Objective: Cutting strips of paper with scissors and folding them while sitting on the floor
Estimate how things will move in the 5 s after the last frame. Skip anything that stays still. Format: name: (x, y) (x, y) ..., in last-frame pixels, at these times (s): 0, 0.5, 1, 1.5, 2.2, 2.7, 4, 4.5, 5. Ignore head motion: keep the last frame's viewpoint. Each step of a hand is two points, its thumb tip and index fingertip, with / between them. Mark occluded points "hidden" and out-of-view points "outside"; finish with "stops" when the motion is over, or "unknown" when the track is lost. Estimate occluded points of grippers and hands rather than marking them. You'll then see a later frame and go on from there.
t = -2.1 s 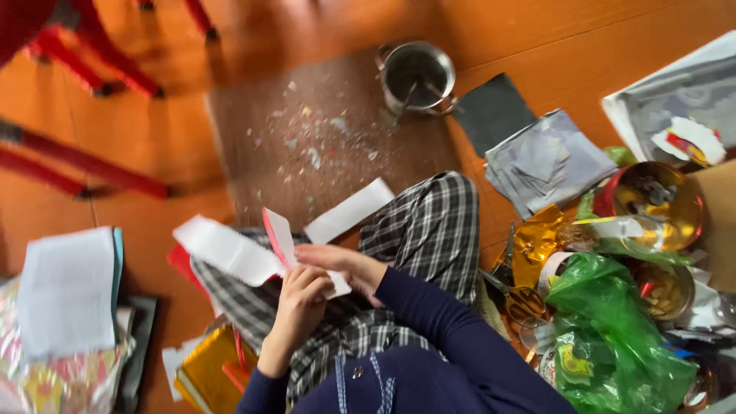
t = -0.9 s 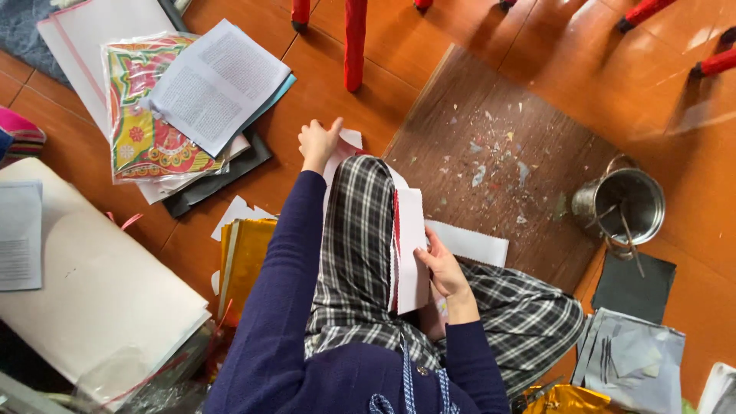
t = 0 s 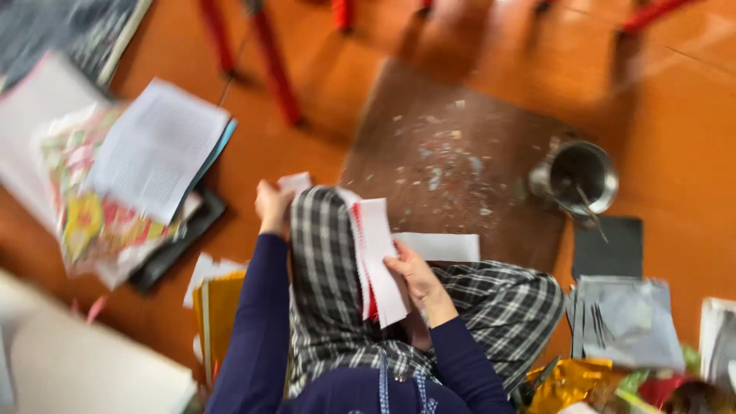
white and red zigzag-edged paper strip: (377, 260) (382, 256) (440, 235) (456, 218) stops
long white and red paper strips: (294, 184) (287, 178) (354, 210) (463, 322) (476, 320) (467, 306) (445, 292) (435, 304) (430, 309)
left hand: (293, 193)/(273, 188) (292, 184)/(277, 174) (296, 175)/(266, 152) (447, 278)/(453, 240) (453, 286)/(456, 240) (457, 296)/(459, 249) (432, 250)/(435, 231) (440, 275)/(447, 262) (442, 309)/(430, 252)
right hand: (380, 260)/(381, 239) (390, 253)/(393, 241) (444, 240)/(475, 227) (502, 287)/(513, 262) (499, 286)/(495, 274) (492, 280)/(487, 272) (438, 296)/(474, 264) (433, 281)/(448, 264) (457, 301)/(470, 295)

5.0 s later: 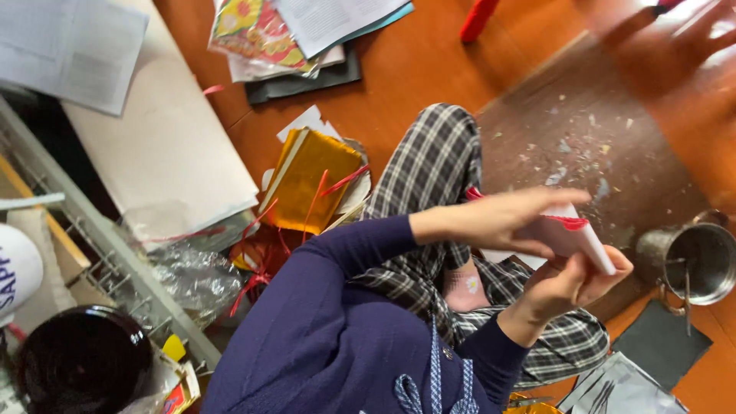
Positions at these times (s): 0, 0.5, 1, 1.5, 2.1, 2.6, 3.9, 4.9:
white and red zigzag-edged paper strip: (561, 210) (561, 210) (528, 226) (505, 225) (507, 219) (498, 216) (487, 195) (509, 200)
long white and red paper strips: (566, 239) (395, 94) (262, 93) (264, 101) stops
left hand: (549, 257)/(582, 199) (387, 126)/(380, 82) (312, 90)/(300, 58) (505, 210)/(511, 198) (524, 217)/(524, 212) (542, 190)/(535, 183) (513, 192)/(527, 172) (532, 201)/(549, 182)
right hand: (576, 257)/(596, 258) (572, 223)/(606, 211) (537, 243)/(548, 236) (517, 247)/(520, 245) (518, 226)/(522, 232) (522, 232)/(557, 222) (481, 400)/(485, 404) outside

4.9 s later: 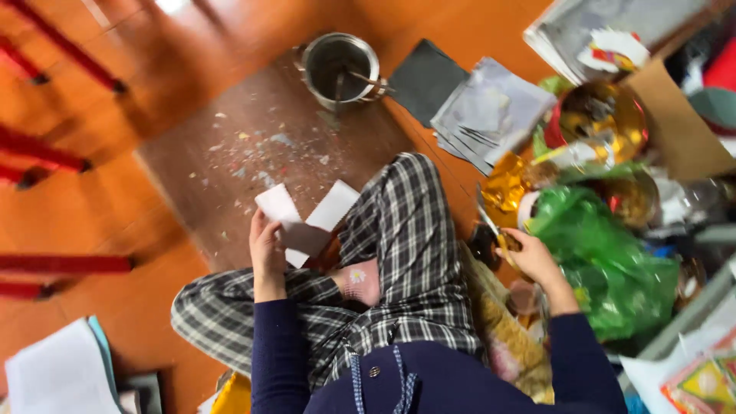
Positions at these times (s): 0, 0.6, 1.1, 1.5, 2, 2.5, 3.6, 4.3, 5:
gold-handled scissors: (501, 237) (320, 278) (318, 284) (316, 292) (309, 287) (315, 262) (347, 156) stops
white and red zigzag-edged paper strip: (290, 222) (259, 264) (267, 263) (277, 266) (281, 257) (269, 259) (279, 239) (263, 228) (300, 201)
left hand: (279, 220)/(264, 203) (250, 266)/(228, 228) (250, 277)/(254, 238) (260, 270)/(264, 235) (257, 259)/(266, 230) (252, 265)/(256, 235) (263, 230)/(248, 222) (272, 220)/(276, 224) (112, 394)/(104, 396)
right hand: (497, 250)/(500, 227) (348, 282)/(313, 274) (345, 257)/(313, 283) (335, 262)/(311, 290) (328, 253)/(301, 286) (329, 232)/(300, 268) (311, 195)/(304, 186) (287, 231)/(292, 230) (306, 200)/(304, 197)

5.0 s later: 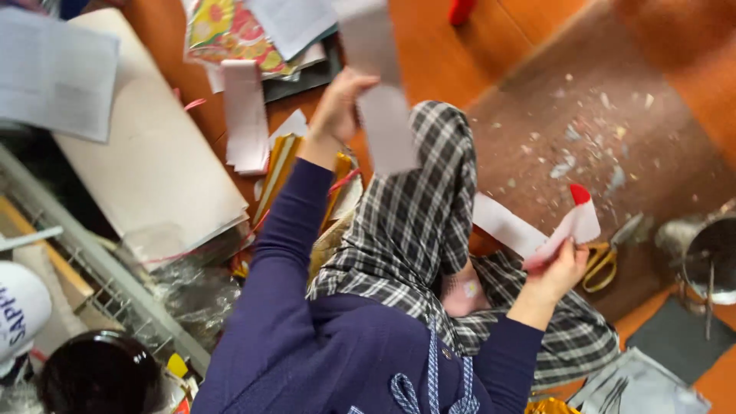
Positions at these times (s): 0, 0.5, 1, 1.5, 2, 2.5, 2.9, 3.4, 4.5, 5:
white and red zigzag-edged paper strip: (567, 230) (549, 226) (522, 230) (525, 237) (524, 240) (516, 224) (553, 285) (535, 326) (555, 308) (552, 268)
short white paper strip: (507, 227) (507, 227) (507, 227) (473, 212) (498, 222) hidden hidden hidden hidden hidden
pale pink paper strip piece: (377, 92) (240, 103) (247, 130) hidden hidden hidden hidden hidden hidden hidden
left hand: (378, 80)/(374, 70) (238, 100)/(208, 68) (512, 210)/(525, 201) (482, 222)/(492, 207) (525, 236)/(542, 216) (564, 207)/(560, 192) (569, 285)/(581, 287) (591, 327)/(595, 332) (570, 337)/(572, 337) (503, 273)/(513, 275)
right hand: (569, 239)/(572, 235) (552, 233)/(557, 232) (535, 235)/(542, 233) (541, 236)/(541, 235) (541, 239)/(543, 242) (508, 233)/(537, 222) (604, 305)/(629, 287) (594, 319)/(599, 324) (574, 314)/(580, 312) (605, 275)/(610, 276)

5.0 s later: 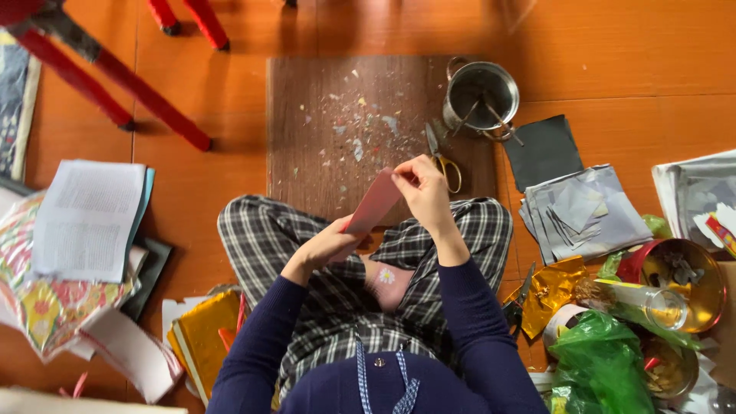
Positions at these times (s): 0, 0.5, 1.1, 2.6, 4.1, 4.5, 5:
gold-handled scissors: (440, 161) (440, 161) (427, 166) (347, 244) (355, 244) (354, 242) (349, 239)
white and red zigzag-edged paper strip: (375, 204) (368, 198) (290, 150) (289, 149) (310, 178) (317, 186) (319, 196)
left hand: (365, 237)/(372, 231) (357, 223)/(364, 221) (294, 153)/(311, 141) (293, 157)/(315, 141) (287, 146)/(323, 146) (294, 154)/(326, 156) (293, 152)/(310, 136)
right hand: (394, 176)/(395, 173) (399, 172)/(395, 169) (416, 186)/(435, 159) (331, 242)/(330, 240) (340, 243)/(339, 236) (341, 244)/(342, 236) (332, 238)/(329, 232)

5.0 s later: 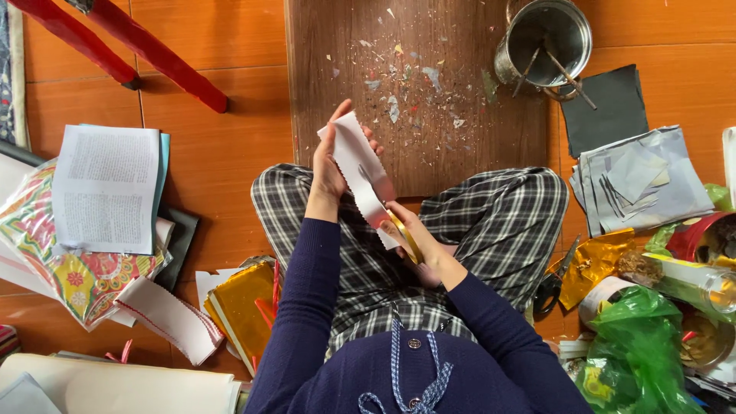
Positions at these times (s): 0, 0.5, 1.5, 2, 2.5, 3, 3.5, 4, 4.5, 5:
gold-handled scissors: (392, 220) (398, 221) (407, 225) (411, 218) (442, 182) (482, 194) (479, 220) (482, 208) (502, 183) (494, 156)
white and red zigzag-edged paper strip: (360, 173) (374, 175) (387, 191) (379, 180) (396, 198) (399, 212) (431, 231) (432, 236) (441, 249) (417, 214)
left hand: (331, 123)/(348, 102) (351, 136)/(372, 116) (376, 148)/(391, 131) (375, 148)/(386, 129) (394, 165)/(398, 147) (407, 164)/(418, 125) (422, 220)/(440, 216) (436, 206)/(460, 181) (448, 256)/(456, 240) (411, 246)/(410, 238)
right hand: (377, 221)/(372, 214) (377, 206)/(374, 197) (377, 206)/(381, 200) (386, 205)/(388, 202) (420, 189)/(425, 171) (455, 207)/(470, 175) (438, 225)/(465, 180) (448, 208)/(474, 171) (439, 220)/(469, 156) (434, 174)/(478, 123)

